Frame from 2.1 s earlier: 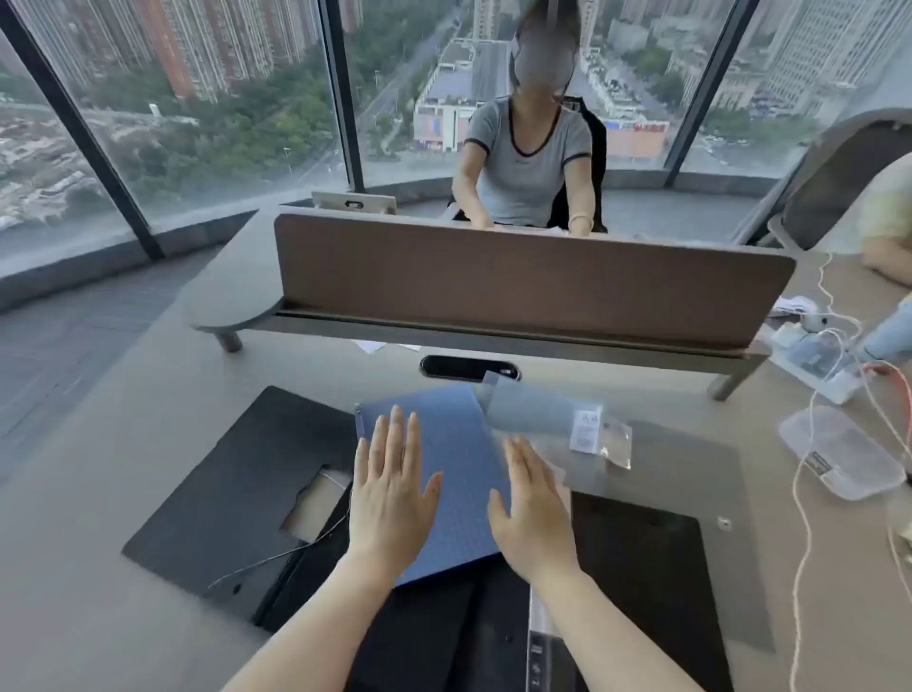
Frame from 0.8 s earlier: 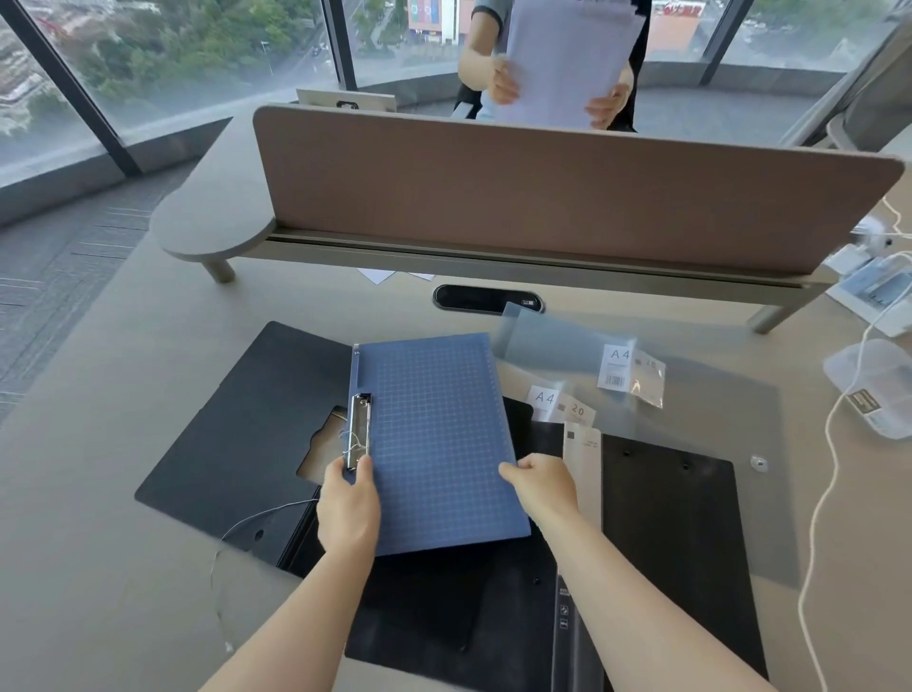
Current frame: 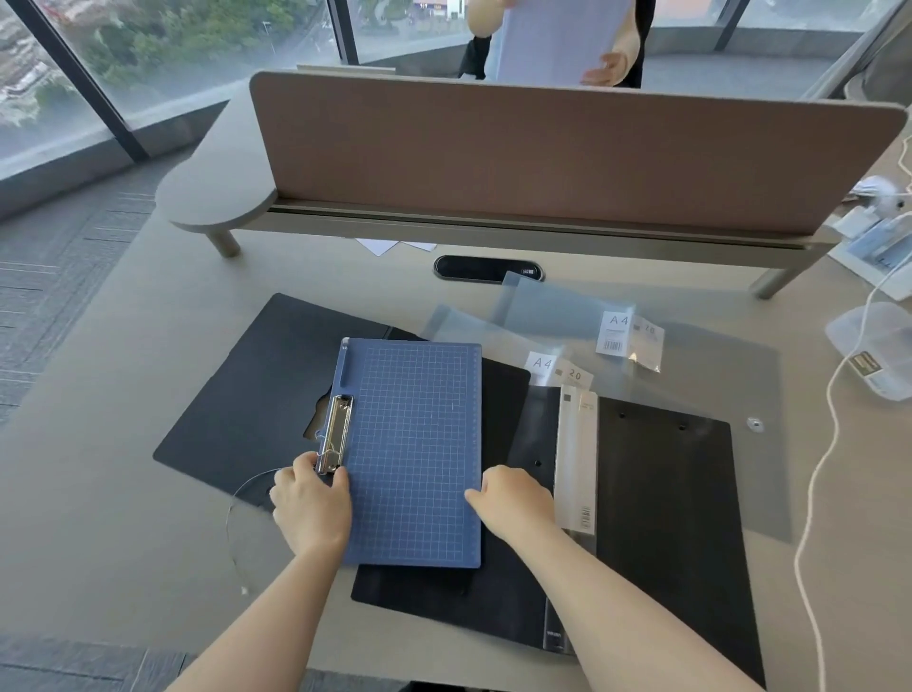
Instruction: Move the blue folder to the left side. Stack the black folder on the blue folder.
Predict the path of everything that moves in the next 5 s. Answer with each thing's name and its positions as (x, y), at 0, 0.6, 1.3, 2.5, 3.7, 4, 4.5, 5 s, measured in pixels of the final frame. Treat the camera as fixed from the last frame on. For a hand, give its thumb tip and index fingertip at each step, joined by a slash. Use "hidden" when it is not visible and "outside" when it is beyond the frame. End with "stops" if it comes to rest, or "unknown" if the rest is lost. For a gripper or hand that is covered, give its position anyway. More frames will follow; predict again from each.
black folder with white spine label: (584, 521) (584, 521) (584, 521) (660, 552) (515, 428) (453, 441) (404, 446) (397, 449)
left hand: (339, 471)/(313, 462) (523, 433)/(508, 403) (576, 470)/(541, 414) (703, 412)/(676, 378) (432, 289)/(435, 304) (372, 352)/(382, 355) (336, 409)/(337, 391) (333, 413)/(336, 400)
right hand: (470, 486)/(484, 499) (584, 420)/(588, 389) (586, 409)/(588, 379) (675, 315)/(692, 332) (588, 355)/(583, 357) (527, 388)/(519, 390) (482, 417)/(473, 408) (478, 437)/(468, 431)

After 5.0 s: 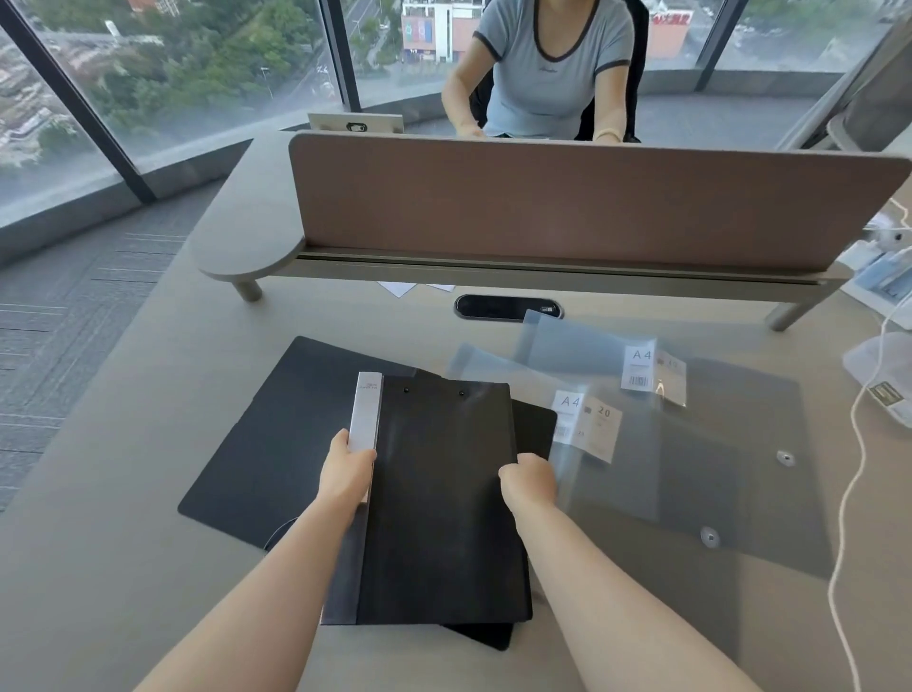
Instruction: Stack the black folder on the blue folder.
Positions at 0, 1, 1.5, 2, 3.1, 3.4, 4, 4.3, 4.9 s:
black folder with white spine label: (435, 497) (537, 505) (635, 554) (641, 560) (644, 491) stops
black folder with spine cutout: (274, 442) (274, 442) (274, 442) (274, 442) (274, 442) (274, 442) (383, 488) (398, 496) (363, 425)
left hand: (368, 461)/(368, 446) (465, 450)/(473, 446) (565, 500)/(576, 499) (573, 502)/(567, 504) (428, 474)/(403, 444) (419, 482)/(397, 445) (380, 450)/(353, 415) (390, 409)/(341, 376) (356, 361)/(357, 371)
right hand: (514, 481)/(504, 476) (614, 480)/(611, 467) (711, 526)/(701, 518) (710, 524)/(726, 508) (463, 422)/(470, 385) (450, 412)/(465, 373) (424, 384)/(433, 384) (415, 361)/(423, 375) (414, 316)/(422, 298)

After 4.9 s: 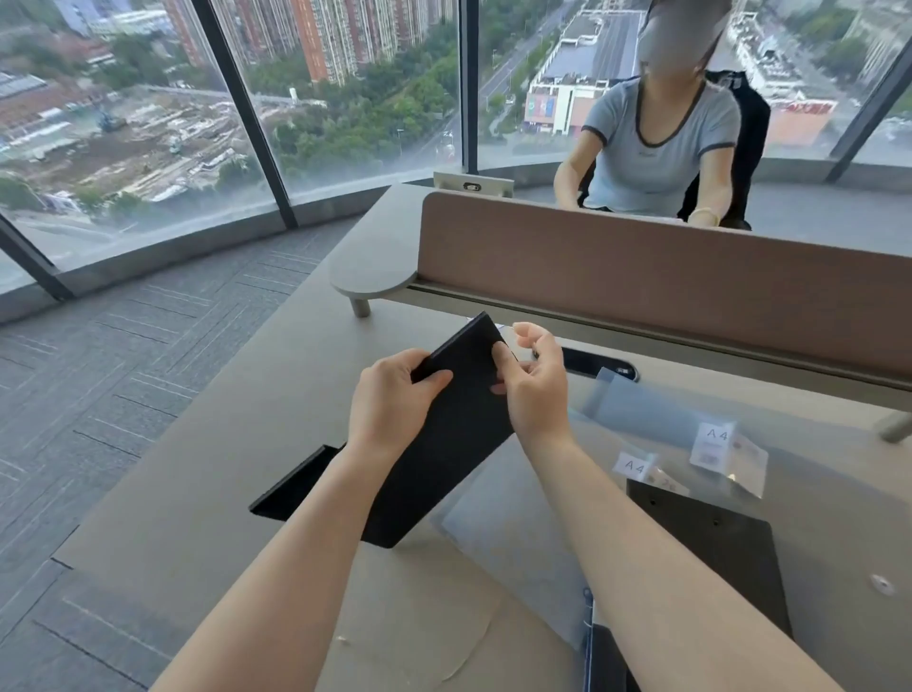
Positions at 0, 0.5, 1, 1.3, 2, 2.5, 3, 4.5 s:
black folder with white spine label: (705, 564) (705, 564) (705, 564) (705, 564) (705, 564) (592, 690) outside (320, 506)
black folder with spine cutout: (435, 435) (520, 425) (681, 546) (708, 607) (700, 641) (699, 642) (696, 639) (402, 544)
left hand: (447, 371)/(446, 379) (470, 323)/(475, 319) (603, 483)/(602, 463) (624, 543)/(625, 520) (622, 573)/(604, 545) (624, 577)/(592, 579) (631, 573)/(609, 593) (351, 518)/(342, 536)
right hand: (500, 344)/(509, 331) (592, 405)/(596, 392) (757, 524)/(751, 510) (785, 581)/(774, 569) (770, 606)/(768, 608) (781, 631)/(796, 648) (783, 626)/(807, 650) (481, 518)/(484, 529)

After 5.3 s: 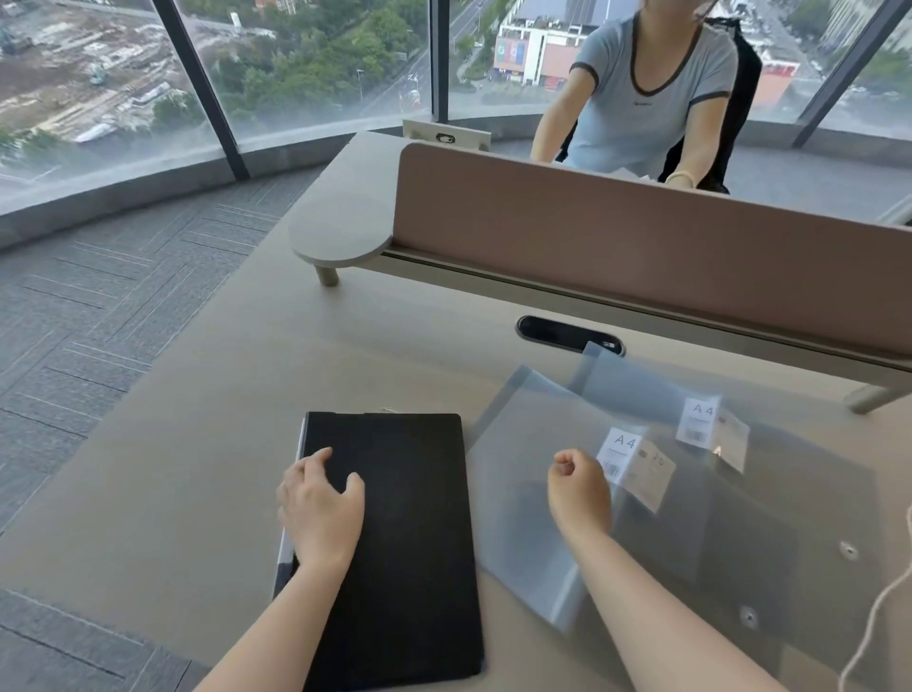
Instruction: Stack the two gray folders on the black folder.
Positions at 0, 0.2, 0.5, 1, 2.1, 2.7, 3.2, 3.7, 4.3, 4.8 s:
translucent gray folder: (598, 549) (598, 549) (598, 549) (648, 521) (727, 553) (699, 454) (620, 508) (570, 564) (566, 560) (561, 555)
left hand: (351, 479)/(329, 455) (447, 467)/(441, 443) (557, 493)/(545, 465) (605, 526)/(580, 488) (654, 485)/(651, 469) (615, 380)/(623, 375) (541, 432)/(543, 423) (509, 496)/(495, 492) (579, 568)/(575, 512) (589, 592)/(587, 519)
right hand: (563, 469)/(555, 460) (627, 460)/(625, 441) (666, 453)/(673, 421) (659, 440)/(659, 428) (687, 372)/(706, 379) (739, 368)/(756, 339) (674, 467)/(673, 478) (635, 565)/(648, 575) (638, 566)/(653, 588) (667, 556)/(662, 562)

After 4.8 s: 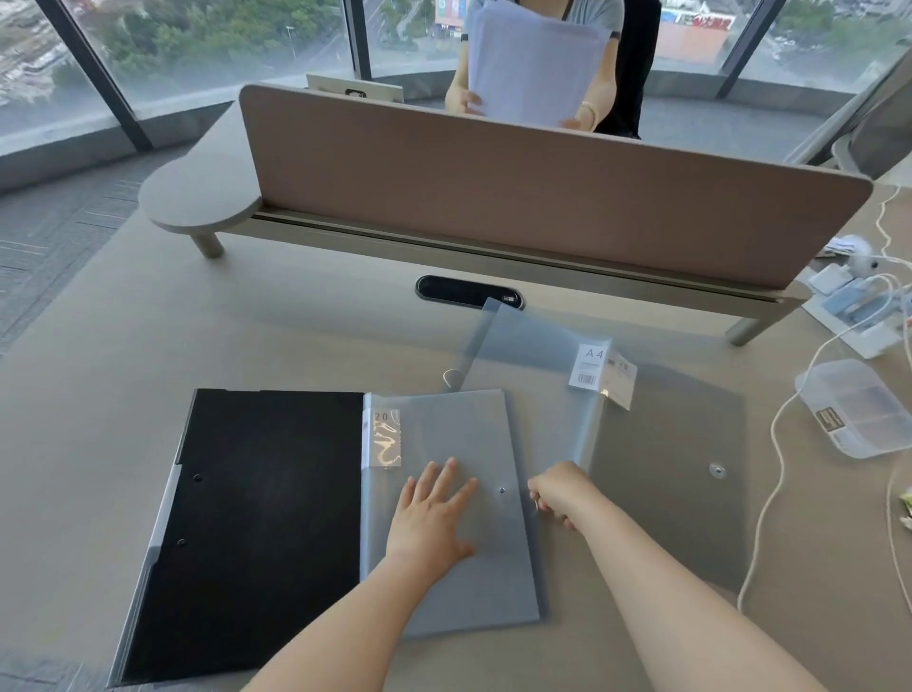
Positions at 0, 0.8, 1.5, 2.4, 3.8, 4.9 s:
translucent gray folder: (449, 507) (449, 507) (449, 507) (441, 512) (360, 493) (360, 493)
translucent gray folder: (596, 442) (596, 442) (596, 442) (596, 442) (596, 442) (616, 413)
left hand: (474, 538)/(474, 470) (474, 537)/(471, 471) (472, 539)/(472, 472) (383, 488)/(370, 499) (558, 418)/(543, 400) (607, 437)/(567, 381)
right hand: (545, 495)/(538, 501) (496, 498)/(507, 515) (512, 460)/(512, 479) (531, 493)/(522, 497) (626, 380)/(621, 359) (620, 328)/(623, 310)

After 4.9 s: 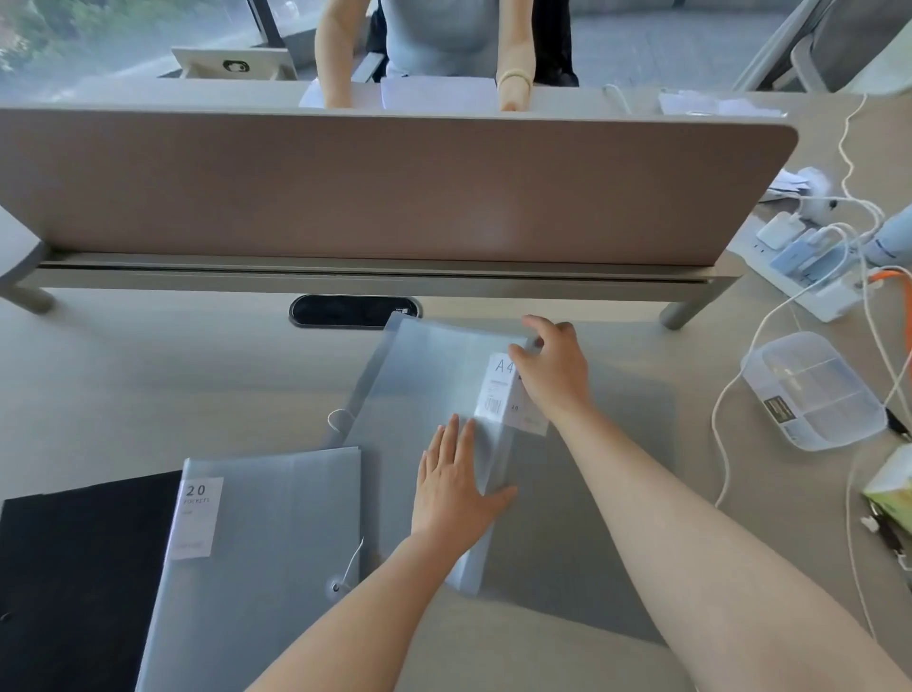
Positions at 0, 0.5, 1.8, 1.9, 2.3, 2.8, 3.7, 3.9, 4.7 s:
translucent gray folder: (506, 464) (485, 505) (377, 565) (379, 581) (383, 609) (379, 604) (387, 592) stops
left hand: (511, 480)/(466, 412) (508, 489)/(505, 433) (287, 515)/(302, 494) (293, 523)/(307, 508) (313, 550)/(299, 526) (386, 604)/(389, 528) (421, 628)/(422, 541) stops
right hand: (517, 343)/(523, 317) (513, 386)/(514, 365) (477, 531)/(480, 556) (475, 543)/(474, 567) (473, 566)/(487, 603) (464, 573)/(493, 609) (450, 534)/(459, 541) (435, 547)/(441, 553) (486, 554)/(485, 579)

